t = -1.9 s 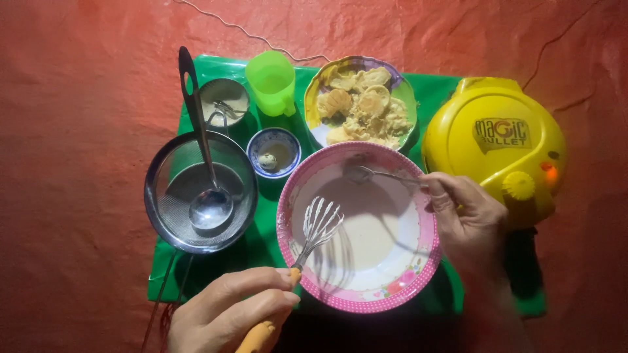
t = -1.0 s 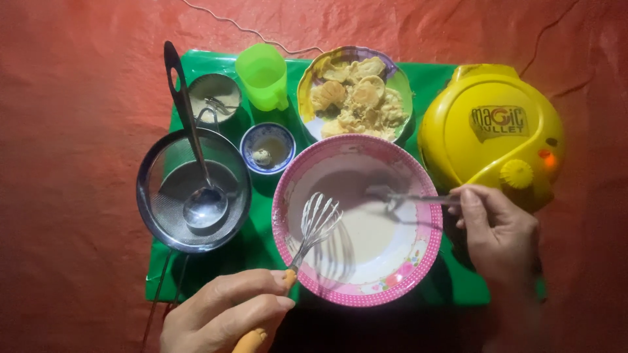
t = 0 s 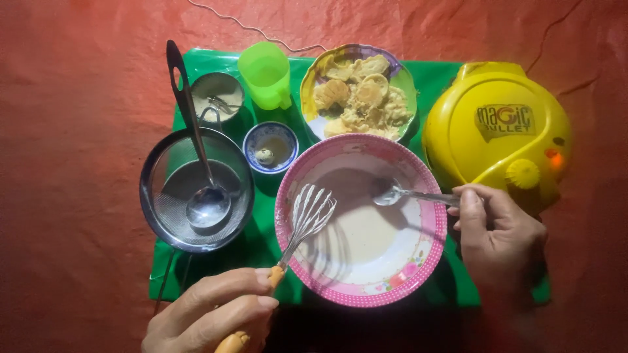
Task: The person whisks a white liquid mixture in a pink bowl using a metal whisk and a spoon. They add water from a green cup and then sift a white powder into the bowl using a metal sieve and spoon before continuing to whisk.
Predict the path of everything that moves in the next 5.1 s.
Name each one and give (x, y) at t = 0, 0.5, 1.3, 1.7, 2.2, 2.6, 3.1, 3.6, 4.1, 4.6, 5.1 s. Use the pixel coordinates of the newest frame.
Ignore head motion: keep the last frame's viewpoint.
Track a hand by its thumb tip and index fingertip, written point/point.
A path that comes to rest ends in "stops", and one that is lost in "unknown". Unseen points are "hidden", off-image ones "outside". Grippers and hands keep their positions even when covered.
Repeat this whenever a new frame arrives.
metal whisk with bamboo-style handle: (286, 258) (297, 269) (299, 261) (297, 260) (298, 257) (292, 262) (290, 264) (287, 267) (306, 269) (318, 263) (300, 279)
small metal spoon: (426, 196) (419, 182) (411, 176) (401, 193) (435, 206) (423, 202) (406, 210) (393, 210) (411, 197) (410, 218) (411, 224)
left hand: (263, 332)/(277, 302) (276, 340)/(291, 315) (288, 329)/(300, 309) (289, 327)/(297, 310) (288, 330)/(296, 303) (280, 342)/(290, 312) (281, 335)/(287, 316) (274, 342)/(282, 320) outside/(303, 321) (304, 343)/(310, 313) outside/(277, 326)
right hand: (472, 191)/(457, 189) (461, 190)/(452, 185) (446, 181)/(437, 178) (440, 189)/(428, 187) (484, 202)/(472, 198) (468, 200)/(452, 196) (452, 202)/(439, 201) (435, 203)/(424, 201) (448, 200)/(442, 194) (444, 225)/(448, 217) (476, 236)/(489, 223)

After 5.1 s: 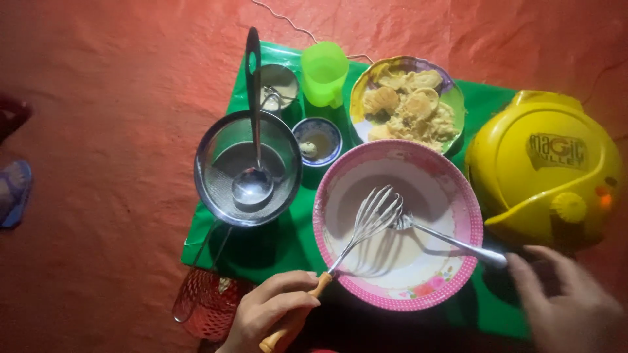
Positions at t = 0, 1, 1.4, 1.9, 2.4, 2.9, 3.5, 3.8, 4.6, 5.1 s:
green plastic cup: (325, 74) (319, 75) (324, 73) (390, 66) (456, 160) (457, 201) (462, 204) (463, 204) (460, 203) (380, 80)
left hand: (310, 337)/(315, 301) (312, 311)/(299, 281) (315, 310)/(303, 278) (319, 311)/(304, 272) (325, 305)/(308, 264) (326, 301)/(307, 264) (329, 303)/(311, 267) (331, 304)/(313, 266) (330, 306)/(312, 268) (321, 307)/(304, 271)
right hand: (514, 257)/(530, 246) (324, 100)/(334, 110) (331, 91)/(337, 100) (415, 99)/(411, 107) (502, 199)/(488, 210) (497, 237)/(495, 225) (496, 243)/(499, 225) (495, 244)/(499, 228) (501, 239)/(498, 227) (398, 109)/(406, 133)

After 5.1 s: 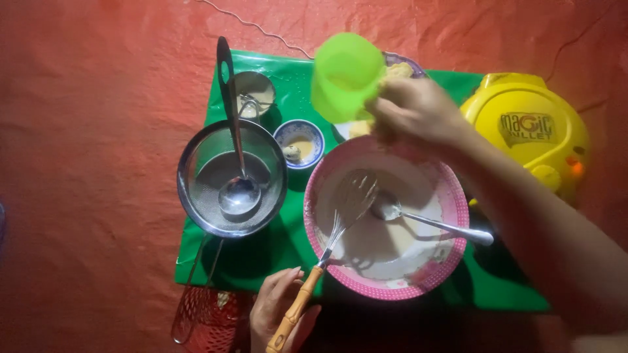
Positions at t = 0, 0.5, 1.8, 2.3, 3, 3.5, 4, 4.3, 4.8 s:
green plastic cup: (347, 77) (296, 69) (295, 77) stops
metal mesh sieve: (232, 178) (232, 178) (232, 178) (232, 178) (231, 179) (208, 176) (88, 189) (92, 189) (106, 181)
long-handled metal ladle: (234, 126) (234, 126) (233, 128) (237, 128) (238, 102) (273, 93) (274, 132) (247, 190) (244, 205)
left hand: (318, 306)/(297, 273) (315, 297)/(291, 265) outside/(221, 348) (169, 259)/(156, 229) (213, 276)/(227, 259) (206, 277)/(216, 267) (144, 302)/(157, 288) (150, 306)/(161, 290) (159, 301)/(168, 285)
right hand: (370, 103)/(380, 126) (307, 82)/(315, 98) (211, 89)/(250, 92) (207, 72)/(224, 81) (232, 26)/(232, 49) outside/(313, 8) (317, 70)/(309, 83) (236, 213)/(233, 213) (233, 231)/(228, 223)

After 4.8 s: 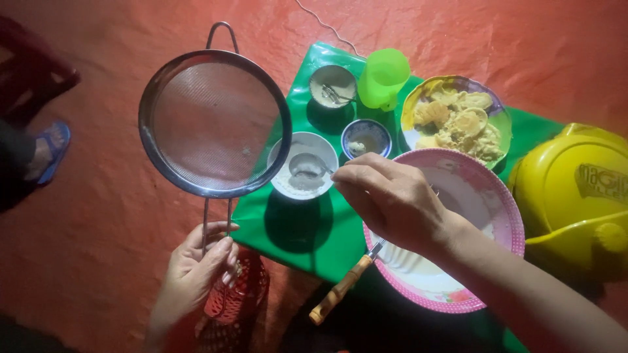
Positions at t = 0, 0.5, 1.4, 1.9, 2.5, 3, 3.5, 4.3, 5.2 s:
metal mesh sieve: (215, 124) (208, 124) (204, 127) (305, 108) (528, 243) (500, 247) (506, 251) (503, 245) (490, 242)
long-handled metal ladle: (332, 175) (343, 151) (395, 127) (521, 175) (579, 197) (614, 331) (571, 318) (549, 320) (586, 300)
left hand: (228, 240)/(236, 230) (225, 240)/(234, 228) (223, 238)/(229, 225) (283, 258)/(299, 234) (451, 350)/(461, 345) (430, 340)/(439, 335) (431, 340)/(441, 337) (431, 332)/(440, 332) (417, 337)/(429, 324)
right hand: (342, 187)/(336, 180) (363, 140)/(360, 143) (444, 89)/(434, 93) unknown

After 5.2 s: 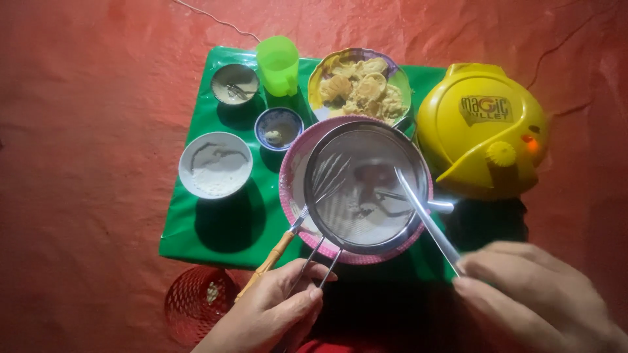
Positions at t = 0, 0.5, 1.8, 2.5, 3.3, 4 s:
long-handled metal ladle: (420, 210) (417, 229) (415, 226) (411, 204) (409, 206) (406, 211)
right hand: (465, 308)/(452, 274) (476, 340)/(457, 298) (462, 335)/(448, 290) (463, 318)/(440, 283) (456, 317)/(439, 276) (450, 313)/(438, 272)

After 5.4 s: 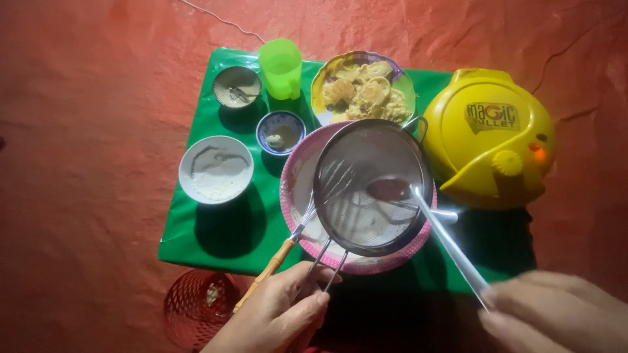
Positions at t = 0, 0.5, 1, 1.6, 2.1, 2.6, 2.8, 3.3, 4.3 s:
metal mesh sieve: (373, 187) (371, 185) (369, 185) (358, 172) (338, 165) (211, 150) (199, 151) (203, 161) (208, 157)
long-handled metal ladle: (440, 232) (429, 206) (430, 215) (422, 213) (411, 206) (213, 112) (206, 103) (202, 117) (210, 113)
left hand: (327, 293)/(336, 284) (323, 292)/(334, 285) (320, 292)/(328, 285) (302, 289)/(321, 267) (269, 279)/(294, 268) (162, 261)/(184, 246) (165, 253)/(184, 236) (180, 258)/(191, 235) (177, 272)/(174, 226)
right hand: (482, 319)/(473, 303) (481, 333)/(456, 270) (495, 346)/(456, 288) (493, 352)/(465, 296) (491, 332)/(480, 274) (299, 61)/(290, 72) (251, 47)/(247, 60) (228, 48)/(226, 72) (307, 36)/(313, 16)

